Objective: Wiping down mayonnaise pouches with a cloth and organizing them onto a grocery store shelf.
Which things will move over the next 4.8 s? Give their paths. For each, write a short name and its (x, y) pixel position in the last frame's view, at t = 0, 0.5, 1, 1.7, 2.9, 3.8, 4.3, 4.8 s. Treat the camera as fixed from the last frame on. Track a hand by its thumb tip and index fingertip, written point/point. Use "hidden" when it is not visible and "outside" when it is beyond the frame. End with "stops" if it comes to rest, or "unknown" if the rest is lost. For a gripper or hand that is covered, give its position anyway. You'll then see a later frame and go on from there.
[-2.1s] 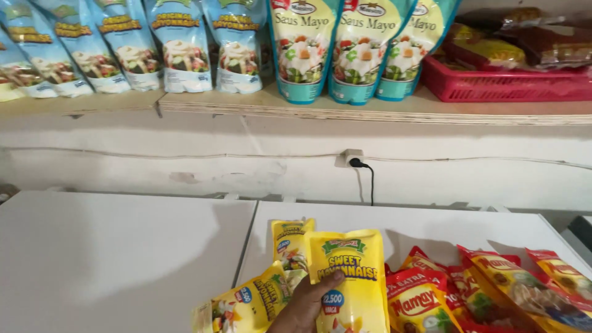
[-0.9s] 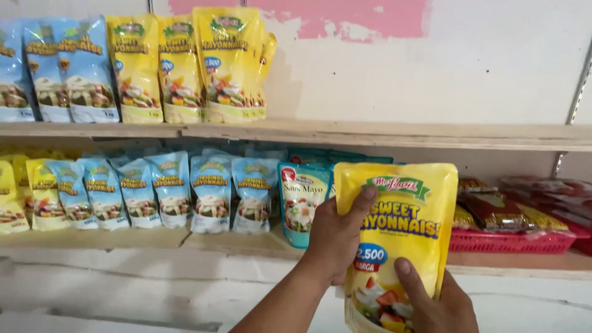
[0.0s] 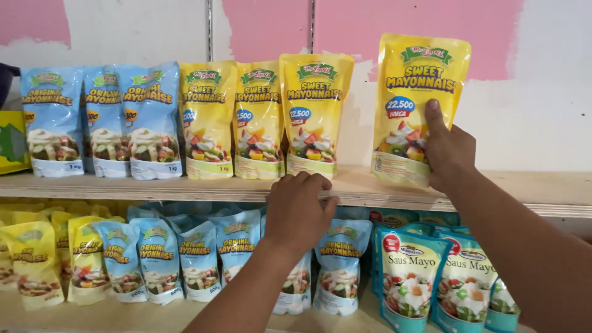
yellow sweet mayonnaise pouch: (416, 111) (409, 118) (396, 121) (376, 124) (360, 123) (359, 121) (362, 120) (368, 122)
right hand: (434, 101)/(420, 122) (405, 138)/(462, 140) (388, 152)/(401, 150) (380, 147)/(386, 151) (355, 145)/(366, 149) (345, 138)/(364, 145) (351, 136)/(387, 131) (359, 134)/(396, 127)

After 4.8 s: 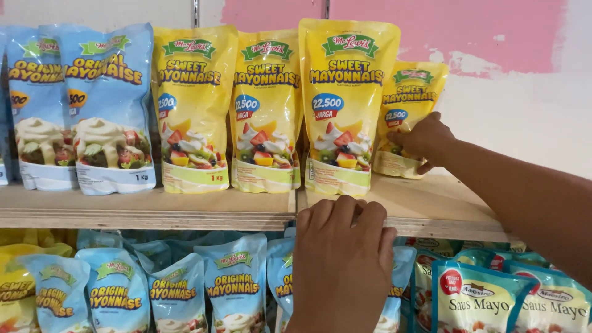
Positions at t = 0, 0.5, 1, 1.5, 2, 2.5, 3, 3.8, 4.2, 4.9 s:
yellow sweet mayonnaise pouch: (408, 118) (399, 121) (397, 118) (393, 118) (394, 119) (396, 118) (443, 123) hidden hidden hidden
right hand: (386, 135)/(429, 127) (377, 143)/(391, 139) (386, 125)/(401, 117) (396, 119)/(401, 101) (375, 150)/(368, 143) (384, 163)/(406, 151) (463, 201)/(469, 212) outside outside outside

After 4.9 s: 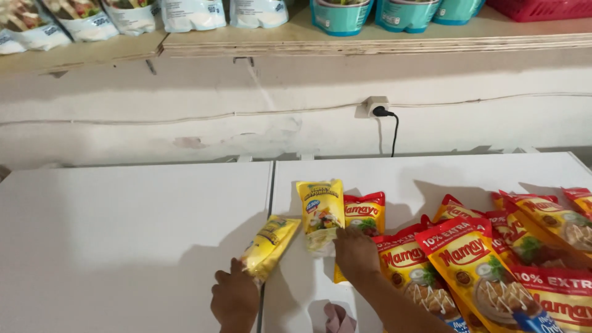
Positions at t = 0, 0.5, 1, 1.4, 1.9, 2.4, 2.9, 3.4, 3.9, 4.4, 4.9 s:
yellow sweet mayonnaise pouch: (322, 215) (309, 275) (308, 272) (303, 282) (318, 324) (330, 323) (310, 318) (309, 319) (310, 318) (312, 313) (307, 314)
yellow sweet mayonnaise pouch: (268, 248) (259, 262) stops
small mauve cloth: (339, 319) (338, 320) (331, 304) (319, 330) outside outside (334, 296) (319, 287) (333, 286) (349, 301) (345, 315)
left hand: (252, 280)/(232, 258) (295, 295)/(277, 298) (296, 302)/(295, 307) (278, 309)/(281, 301) (267, 324)/(269, 330) outside/(270, 331) (275, 327)/outside (273, 328)/(274, 332) (273, 329)/(274, 331) (274, 327)/(275, 329) (275, 324)/(275, 325)
right hand: (337, 240)/(344, 232) (321, 314)/(322, 302) (333, 290)/(335, 299) (322, 287)/(316, 297) outside outside/(285, 313) (356, 299)/(351, 280) (343, 285)/(337, 266) (355, 299)/(341, 274) (356, 298)/(364, 282) (344, 314)/(355, 291)

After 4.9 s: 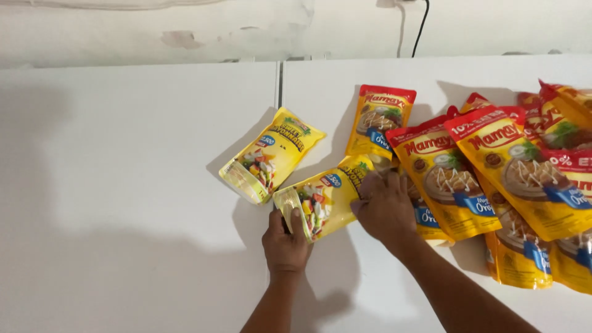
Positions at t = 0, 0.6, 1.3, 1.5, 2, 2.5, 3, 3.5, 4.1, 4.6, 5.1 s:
yellow sweet mayonnaise pouch: (324, 197) (350, 194) (320, 218) (323, 217) (324, 218) (345, 210) (342, 209) (331, 194) (354, 149) (427, 104) outside
small mauve cloth: (368, 188) (400, 179) (353, 193) (358, 185) (373, 167) (302, 192) (383, 223) (372, 222) (382, 204) hidden hidden
left hand: (291, 206)/(289, 210) (324, 210)/(315, 207) (278, 216)/(285, 231) (279, 216)/(287, 227) (281, 216)/(289, 232) (281, 217)/(286, 234) (324, 230)/(300, 204) (324, 186)/(317, 176) (326, 158)/(346, 167) (417, 155)/(416, 144) outside
right hand: (358, 201)/(371, 178) (385, 199)/(398, 192) (344, 200)/(344, 190) (377, 208)/(372, 188) (372, 201)/(363, 173) (326, 233)/(306, 211) (382, 237)/(378, 223) (386, 197)/(396, 176) (382, 114)/(353, 123) (435, 59)/(415, 84) outside

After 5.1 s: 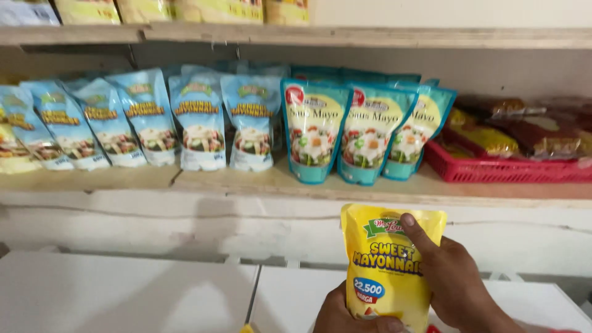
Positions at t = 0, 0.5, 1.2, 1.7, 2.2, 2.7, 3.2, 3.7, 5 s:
yellow sweet mayonnaise pouch: (390, 277) (364, 33) outside outside outside outside outside outside hidden
yellow sweet mayonnaise pouch: (246, 329) hidden hidden hidden hidden hidden hidden hidden outside
left hand: (401, 311)/(399, 267) (361, 55)/(356, 75) outside/(257, 8) (270, 15)/(261, 26) (268, 16)/(260, 37) (265, 15)/(257, 37) (261, 12)/(255, 33) (260, 30)/(249, 24) outside
right hand: (408, 219)/(392, 241) (382, 62)/(393, 73) outside outside outside outside outside (295, 68)/(312, 19) outside

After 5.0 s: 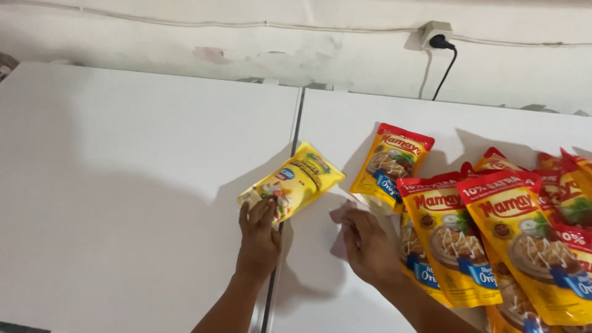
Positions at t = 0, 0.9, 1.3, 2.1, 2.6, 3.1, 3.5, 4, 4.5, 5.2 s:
yellow sweet mayonnaise pouch: (291, 183) (307, 190) (299, 197) (295, 199) (297, 197) (294, 198) (301, 183) (369, 144) (386, 161) (302, 204)
small mauve cloth: (342, 227) (252, 190) (327, 180) (304, 175) (288, 171) (309, 161) (310, 156) (390, 135) (347, 166) (289, 208)
left hand: (272, 228)/(267, 200) (255, 207)/(258, 210) (261, 205)/(263, 219) (260, 205)/(263, 217) (265, 203)/(267, 211) (264, 196)/(275, 204) (284, 162)/(299, 172) (358, 107)/(369, 124) (372, 87)/(374, 118) (262, 200)/(267, 214)
right hand: (347, 230)/(343, 219) (261, 213)/(255, 192) (324, 177)/(328, 165) (272, 172)/(259, 152) (284, 175)/(282, 167) (302, 167)/(299, 165) (308, 157)/(311, 148) (397, 142)/(391, 133) (370, 171)/(381, 147) (286, 216)/(288, 216)

